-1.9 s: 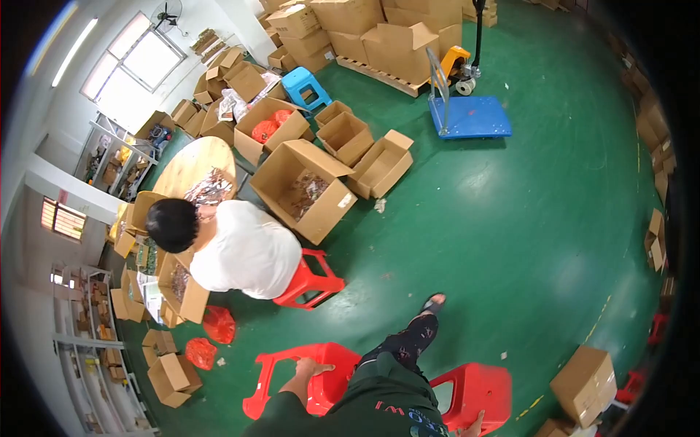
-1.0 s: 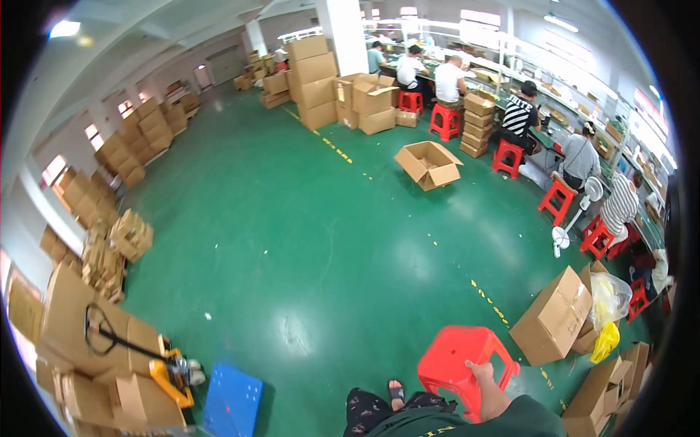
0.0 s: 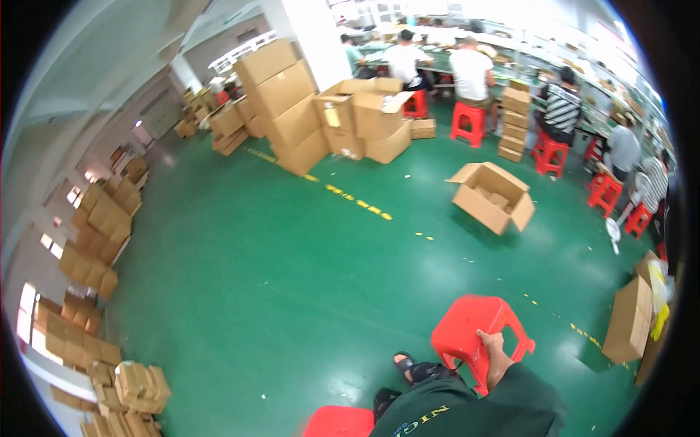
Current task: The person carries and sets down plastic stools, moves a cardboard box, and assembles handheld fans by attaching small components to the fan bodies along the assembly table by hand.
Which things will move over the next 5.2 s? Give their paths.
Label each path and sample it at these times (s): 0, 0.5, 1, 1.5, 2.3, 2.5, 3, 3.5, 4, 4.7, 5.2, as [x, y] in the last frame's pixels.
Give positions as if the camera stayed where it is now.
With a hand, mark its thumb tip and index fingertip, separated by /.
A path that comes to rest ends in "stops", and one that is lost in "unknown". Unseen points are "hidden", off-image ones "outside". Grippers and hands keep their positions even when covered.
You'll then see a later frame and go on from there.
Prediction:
red plastic stool with white writing: [477, 334] [346, 245] [275, 186] [236, 151] [235, 115] [239, 107] [254, 92] [273, 81] [294, 75] [331, 75] [336, 77]
plain red plastic stool: [339, 423] [248, 330] [207, 253] [203, 198] [204, 151] [209, 142] [220, 121] [239, 104] [254, 92] [286, 76] [295, 74]
left hand: outside [254, 367]/[248, 357] [207, 280]/[199, 274] [196, 220]/[189, 219] [201, 164]/[197, 166] [206, 154]/[202, 157] [217, 131]/[215, 132] [231, 113]/[231, 115] [244, 100]/[245, 102] [279, 82]/[279, 84] [285, 78]/[285, 81]
right hand: [478, 332]/[491, 338] [361, 248]/[379, 253] [284, 188]/[295, 195] [243, 153]/[250, 157] [240, 118]/[244, 121] [244, 110]/[248, 113] [257, 96]/[261, 98] [276, 86]/[279, 88] [295, 81]/[297, 84] [330, 81]/[331, 87] [329, 88]/[331, 91]

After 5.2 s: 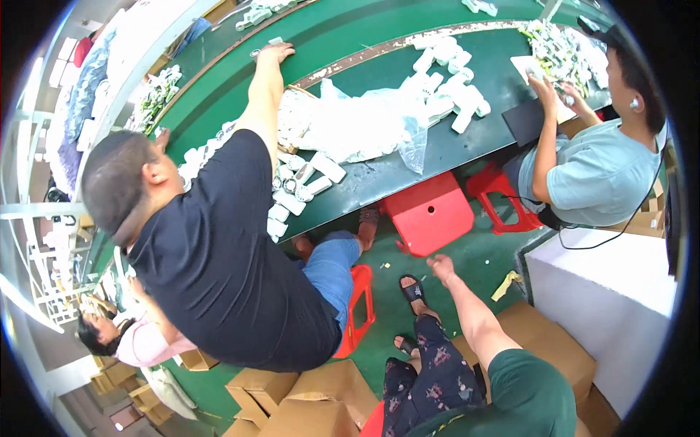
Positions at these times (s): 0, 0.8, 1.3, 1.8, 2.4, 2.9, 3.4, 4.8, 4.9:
plain red plastic stool: [374, 422] [422, 394] [450, 375] [431, 345] [449, 287] [433, 303] [415, 327] stops
large taped cardboard box: [596, 417] [596, 417] [596, 417] [596, 417] [596, 417] [596, 417] [596, 417] outside outside
left hand: outside/[334, 433] outside outside outside [276, 413]/[281, 409] [289, 398]/[294, 397] [324, 401]/[322, 397] [571, 429]/[583, 405] [584, 429]/[593, 406]
right hand: [417, 267]/[422, 263] [476, 401]/[477, 396] [459, 392]/[453, 388] [472, 351]/[468, 344] [481, 314]/[481, 309] [446, 336]/[457, 335] [408, 371]/[412, 367] outside outside

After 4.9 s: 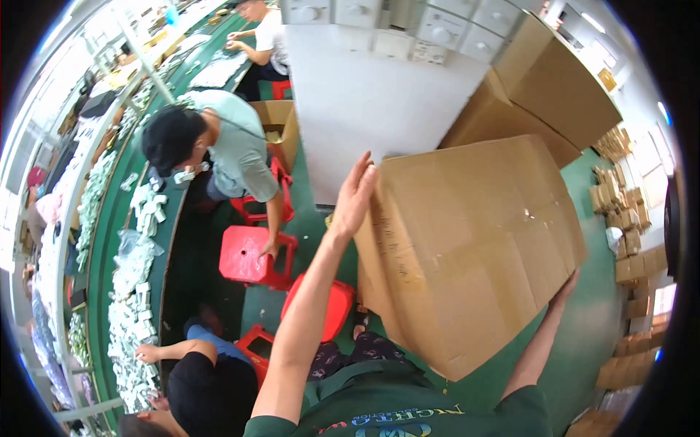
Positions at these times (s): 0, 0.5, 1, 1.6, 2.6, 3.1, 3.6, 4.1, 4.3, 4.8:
large taped cardboard box: [476, 249] [468, 256] [399, 265] [247, 278] [232, 271] [196, 268] stops
left hand: [371, 173]/[366, 158] [393, 183]/[392, 177] [274, 184]/[296, 181] [200, 225]/[211, 222] [245, 295]/[232, 281] [333, 418]/[327, 417] outside outside outside outside
right hand: [576, 267]/[566, 255] [590, 258]/[583, 247] [598, 281]/[588, 271] [472, 336]/[477, 317] [337, 333]/[341, 332] [380, 331]/[384, 323] [315, 391]/[316, 382] outside outside outside

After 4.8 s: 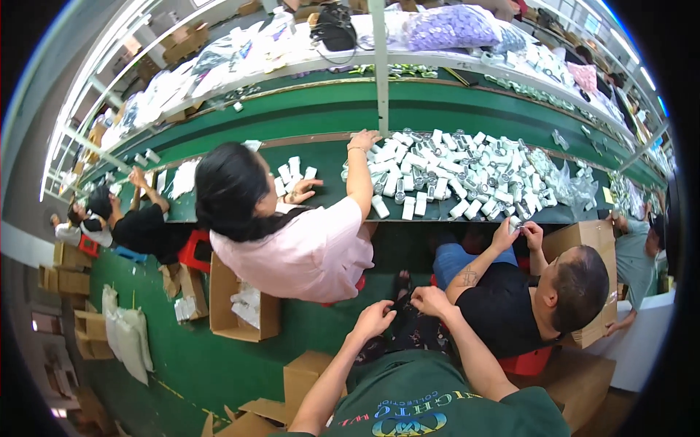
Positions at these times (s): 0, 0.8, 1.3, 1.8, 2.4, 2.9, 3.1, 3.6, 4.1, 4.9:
mint green handheld fan body: hidden hidden hidden [410, 173] [399, 179] [408, 164] [414, 157] [418, 150] [415, 149] [416, 156]
mint green handheld fan body: hidden [418, 214] [419, 217] [435, 201] [417, 187] [423, 175] [427, 169] [433, 164] [429, 165] [429, 170]
left hand: [394, 314]/[391, 304] [403, 202]/[402, 201] [399, 207]/[397, 208] [413, 180]/[403, 173] [404, 189]/[388, 173] [413, 172]/[401, 155] [419, 164]/[406, 147] [423, 157]/[412, 140] [426, 158]/[410, 142] [427, 163]/[412, 149]
right hand: [413, 301]/[415, 299] [415, 222]/[426, 217] [415, 225]/[427, 219] [432, 206]/[430, 202] [420, 188]/[414, 188] [428, 180]/[420, 175] [432, 175]/[425, 170] [436, 170]/[429, 164] [433, 170]/[428, 164] [433, 177]/[430, 171]

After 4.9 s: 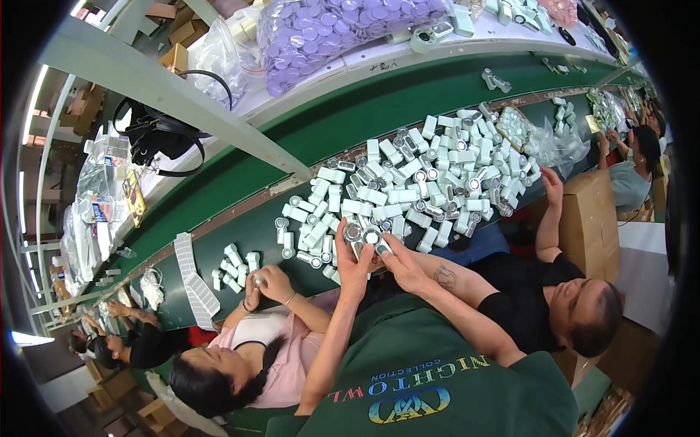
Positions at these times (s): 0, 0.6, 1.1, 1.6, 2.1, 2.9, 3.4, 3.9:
mint green handheld fan body: [354, 239] [348, 246] [346, 248] [343, 249] [362, 254] [345, 256] [293, 230] [249, 245]
mint green handheld fan body: [377, 241] [372, 248] [371, 248] [370, 247] [384, 253] [360, 247] [297, 211] [257, 229]
left hand: [372, 247]/[346, 222] [366, 253]/[339, 228] [364, 256]/[335, 231] [360, 255]/[336, 233] [379, 259]/[358, 241] [371, 257]/[347, 235] [341, 250]/[320, 246] [309, 247]/[287, 245]
right hand: [384, 255]/[378, 239] [380, 260]/[371, 243] [379, 258]/[370, 245] [378, 257]/[369, 245] [386, 266]/[393, 264] [362, 249]/[355, 231] [302, 217]/[297, 201] [267, 223]/[257, 213]

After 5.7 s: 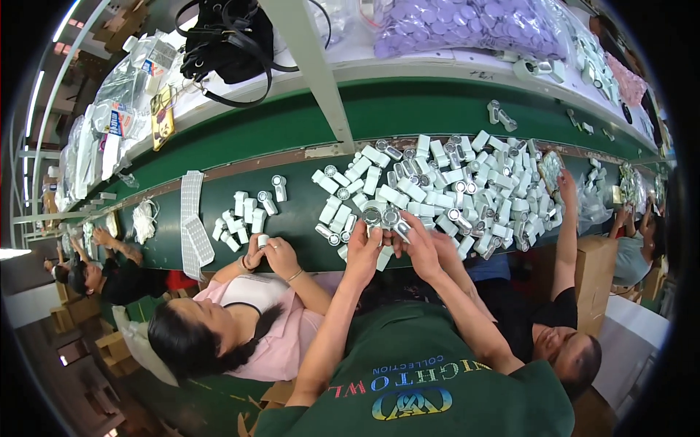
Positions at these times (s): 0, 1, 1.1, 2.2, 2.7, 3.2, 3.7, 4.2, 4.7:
mint green handheld fan body: [267, 203] [267, 203] [267, 203] [267, 203] [269, 208] [275, 204] [382, 252] [405, 252] [416, 238]
mint green handheld fan body: [373, 220] [383, 219] [380, 223] [316, 228] [298, 253] [263, 255] [364, 240] [394, 239] [407, 226]
mint green handheld fan body: [398, 225] [409, 224] [408, 226] [336, 217] [314, 253] [283, 259] [387, 265] [416, 266] [428, 250]
left hand: [377, 229]/[381, 220] [388, 235]/[374, 208] [386, 236]/[366, 207] [335, 227]/[308, 212] [307, 259]/[295, 239] [275, 261]/[273, 248] [378, 261]/[370, 226] [412, 264]/[404, 239] [427, 248]/[415, 225]
right hand: [404, 237]/[400, 215] [414, 239]/[408, 213] [413, 239]/[406, 214] [346, 235]/[344, 217] [268, 197]/[260, 198] [293, 199]/[278, 190] [399, 260]/[394, 242] [537, 182]/[538, 181] [542, 176]/[543, 177]

